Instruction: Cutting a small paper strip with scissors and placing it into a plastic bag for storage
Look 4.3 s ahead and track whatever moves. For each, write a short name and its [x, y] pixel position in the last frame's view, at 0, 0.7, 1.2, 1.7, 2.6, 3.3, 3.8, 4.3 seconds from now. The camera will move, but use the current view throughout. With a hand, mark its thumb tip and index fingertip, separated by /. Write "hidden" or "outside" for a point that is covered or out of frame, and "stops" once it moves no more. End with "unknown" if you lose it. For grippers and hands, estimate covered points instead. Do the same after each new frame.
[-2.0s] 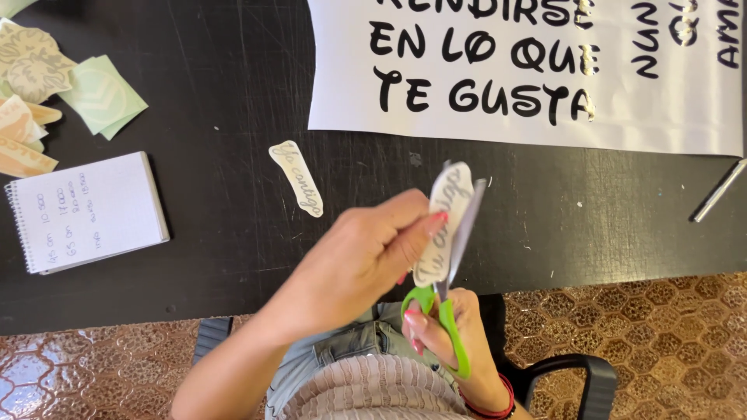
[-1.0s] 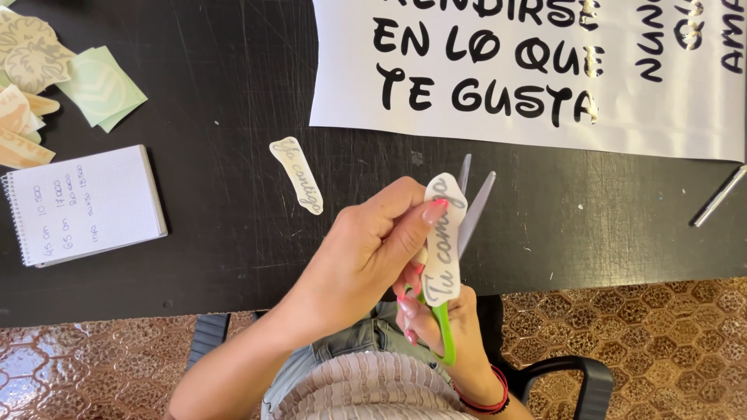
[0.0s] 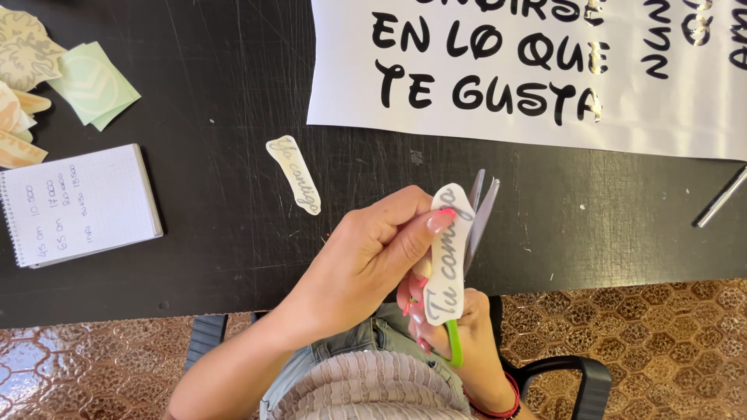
green-handled scissors: [465, 271] [459, 297] [465, 281] [469, 263] [513, 244] [427, 295] outside outside
paper strip reading 'Tu comigo': [447, 253] [428, 270] [433, 261] [294, 183] stops
thin paper trimming: hidden hidden [470, 237] [415, 183] [421, 225] [419, 229] hidden hidden
left hand: [445, 221]/[425, 253] [441, 239]/[403, 264] [436, 232]/[428, 263] [297, 169]/[264, 150] [416, 244]/[415, 235] [420, 233]/[412, 225] [330, 215]/[325, 197] [270, 194]/[253, 173]
right hand: [411, 316]/[423, 330] [420, 320]/[457, 356] [420, 314]/[428, 343] [480, 317]/[461, 352] [436, 258]/[434, 243] [452, 257]/[452, 246] outside outside/[745, 184]

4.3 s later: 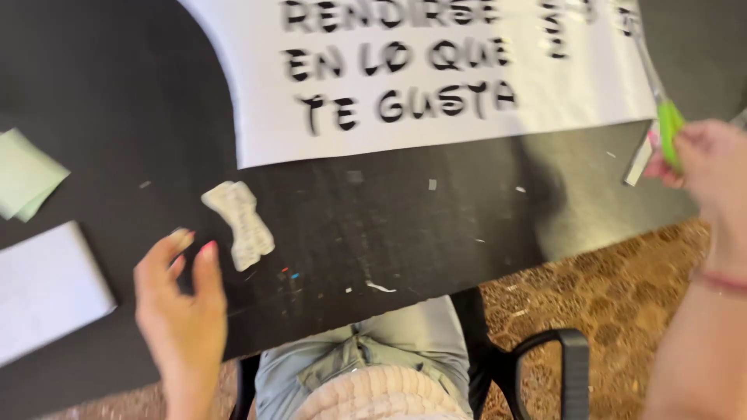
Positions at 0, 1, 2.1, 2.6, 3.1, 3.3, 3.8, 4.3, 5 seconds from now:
green-handled scissors: [661, 102] [511, 180] [511, 180] [511, 180] hidden hidden hidden hidden hidden
paper strip reading 'Tu comigo': [242, 225] [386, 268] [442, 336] [571, 353] outside outside outside outside outside
paper strip reading 'Yo contigo': [238, 219] [387, 263] [458, 328] [596, 361] outside outside outside outside outside
left hand: [203, 252]/[180, 235] [359, 306]/[358, 298] [461, 397]/[467, 365] [655, 384]/[653, 389] outside outside outside outside outside
right hand: [652, 139]/[649, 143] [416, 293]/[409, 278] [500, 357]/[470, 367] [667, 416]/[638, 392] outside outside outside outside outside

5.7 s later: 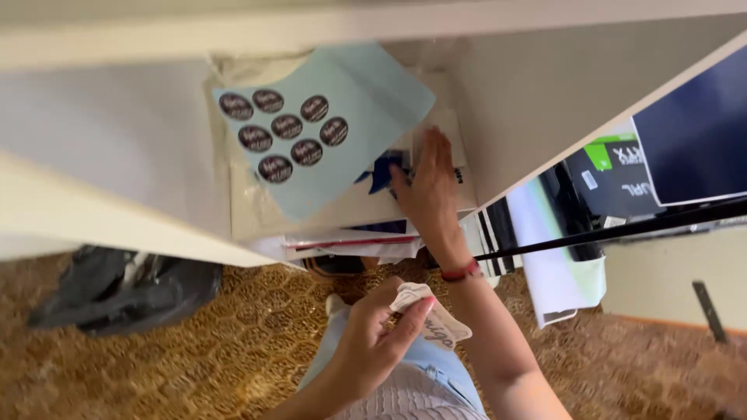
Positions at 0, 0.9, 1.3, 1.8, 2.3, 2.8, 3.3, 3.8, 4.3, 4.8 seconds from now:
paper strip reading 'Tu comigo': [430, 315] [397, 240] [377, 277] [387, 285] [390, 256] [389, 246] [404, 221] [407, 187] [407, 220] [359, 194]
paper strip reading 'Yo contigo': [435, 310] hidden hidden hidden hidden hidden hidden hidden [411, 216] [366, 185]
small clear plastic bag: hidden [456, 199] [427, 273] [430, 271] [446, 219] [451, 211] [688, 111] [559, 206] [426, 253] [420, 215]
stack of clear plastic bags: [441, 140] [445, 209] [418, 273] [421, 272] [433, 224] [435, 213] [411, 178] [427, 149] stops
left hand: [428, 304]/[418, 321] [379, 233]/[407, 234] [357, 271]/[388, 270] [357, 274]/[404, 275] [378, 256]/[406, 252] [390, 242]/[409, 235] [400, 198]/[400, 205] [416, 180]/[423, 171] [411, 211]/[412, 210] [356, 189]/[360, 186]
right hand: [404, 170]/[431, 132] [491, 211]/[513, 178] [476, 287]/[460, 292] [434, 274]/[439, 268] [471, 217]/[500, 195] [498, 203]/[505, 172] outside [590, 196]/[659, 194] [473, 215]/[505, 183] [457, 252]/[473, 238]

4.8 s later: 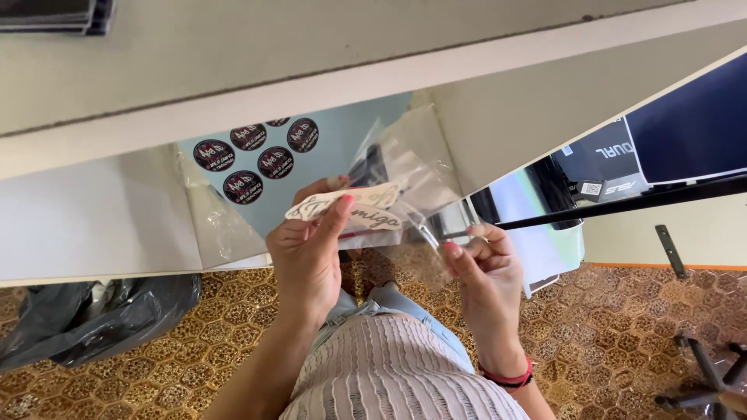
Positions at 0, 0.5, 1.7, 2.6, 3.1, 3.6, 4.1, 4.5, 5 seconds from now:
paper strip reading 'Tu comigo': [348, 210] [372, 254] [399, 287] [356, 246] [393, 270] [332, 232] [284, 314] [416, 327] [400, 336]
paper strip reading 'Yo contigo': [354, 199] hidden hidden hidden hidden [337, 230] hidden hidden hidden
small clear plastic bag: [414, 222] [422, 233] [420, 268] [394, 229] [424, 234] [374, 232] [412, 276] [428, 298] [403, 291]
left hand: [343, 206]/[347, 200] [379, 246]/[390, 234] [385, 286]/[411, 281] [369, 241]/[361, 227] [411, 270]/[414, 247] [321, 227]/[313, 212] [307, 304]/[303, 302] [410, 327]/[428, 315] [385, 327]/[407, 319]
right hand: [455, 253]/[469, 234] [482, 267]/[496, 198] [430, 258]/[439, 249] [441, 264]/[441, 248] [442, 239]/[449, 190] [438, 280]/[428, 200] [456, 272]/[467, 254] [437, 279]/[441, 264] [421, 294]/[416, 255]

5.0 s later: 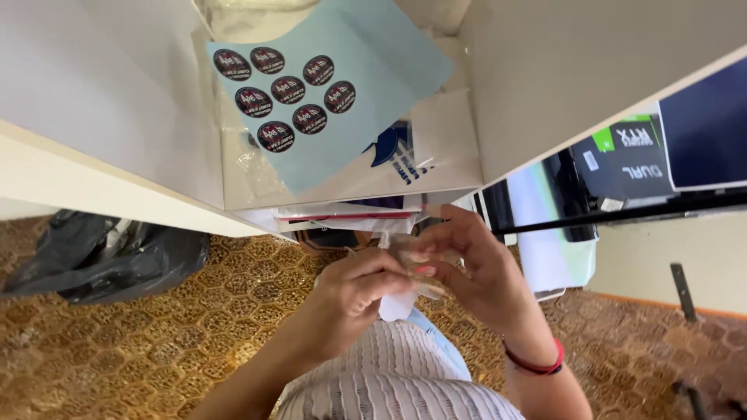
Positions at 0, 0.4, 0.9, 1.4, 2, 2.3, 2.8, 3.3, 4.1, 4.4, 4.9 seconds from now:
paper strip reading 'Tu comigo': [399, 301] [391, 310] [382, 304] [383, 302] [383, 259] [396, 251] [451, 264] [449, 262] [516, 256] [489, 254] [443, 220]
small clear plastic bag: [409, 259] [397, 264] [398, 258] [404, 261] [412, 237] [403, 234] [400, 235] [416, 244] [423, 205] [419, 206] [415, 234]
left hand: [385, 292]/[408, 285] [383, 292]/[409, 299] [376, 287]/[397, 296] [380, 281]/[396, 293] [400, 264]/[400, 248] [401, 235]/[405, 222] [386, 214]/[368, 171] [405, 237]/[423, 229] [424, 230]/[417, 213] [427, 235]/[421, 219] [424, 246]/[422, 219]
right hand: [425, 263]/[426, 226] [423, 263]/[412, 259] [420, 271]/[404, 236] [428, 266]/[432, 201] [427, 246]/[456, 188] [402, 263]/[433, 217] [449, 269]/[473, 211] [436, 267]/[481, 224] [499, 247]/[565, 230] [482, 241]/[544, 232] [432, 238]/[472, 199]

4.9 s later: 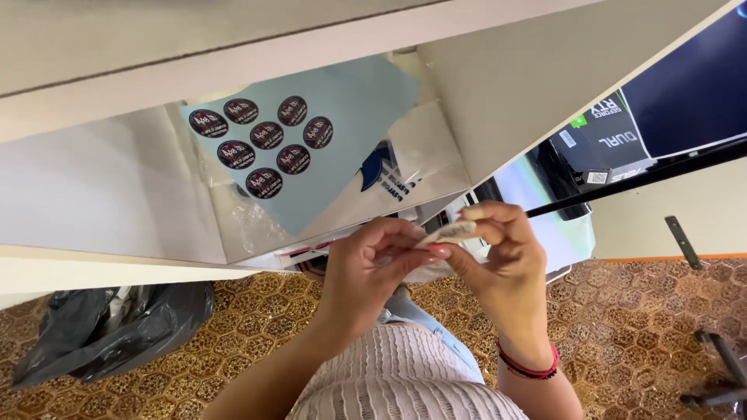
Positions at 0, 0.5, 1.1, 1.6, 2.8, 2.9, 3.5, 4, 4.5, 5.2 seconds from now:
paper strip reading 'Tu comigo': [446, 236] [426, 262] [386, 267] [370, 298] [365, 247] [371, 238] [305, 345] [321, 279] [307, 270] [308, 257]
small clear plastic bag: [423, 254] [422, 269] [388, 260] [375, 270] [360, 254] [347, 251] [317, 320] [335, 259] [334, 254] [318, 238]
light blue sticker sheet: [300, 132] [300, 132] [300, 132] [300, 132] [300, 132] [300, 132] [300, 132] [298, 123] [296, 124] [282, 133]
round black sticker: [264, 183] [264, 183] [264, 183] [264, 183] [264, 183] [264, 183] [264, 183] [267, 168] [271, 164] [353, 82]
left hand: [433, 264]/[426, 238] [422, 264]/[416, 241] [413, 285]/[405, 241] [359, 262]/[376, 277] [329, 293]/[363, 252] [339, 273]/[365, 259] [260, 258]/[314, 261] [287, 194]/[303, 195] [282, 189]/[294, 197] [242, 186]/[252, 183]
right hand: [440, 254]/[469, 211] [451, 237]/[469, 223] [406, 294]/[417, 209] [436, 228]/[494, 147] [379, 277]/[377, 278] [349, 315]/[344, 297] [280, 199]/[263, 179] [290, 185]/[277, 165] [291, 166]/[287, 145] [370, 80]/[386, 68]

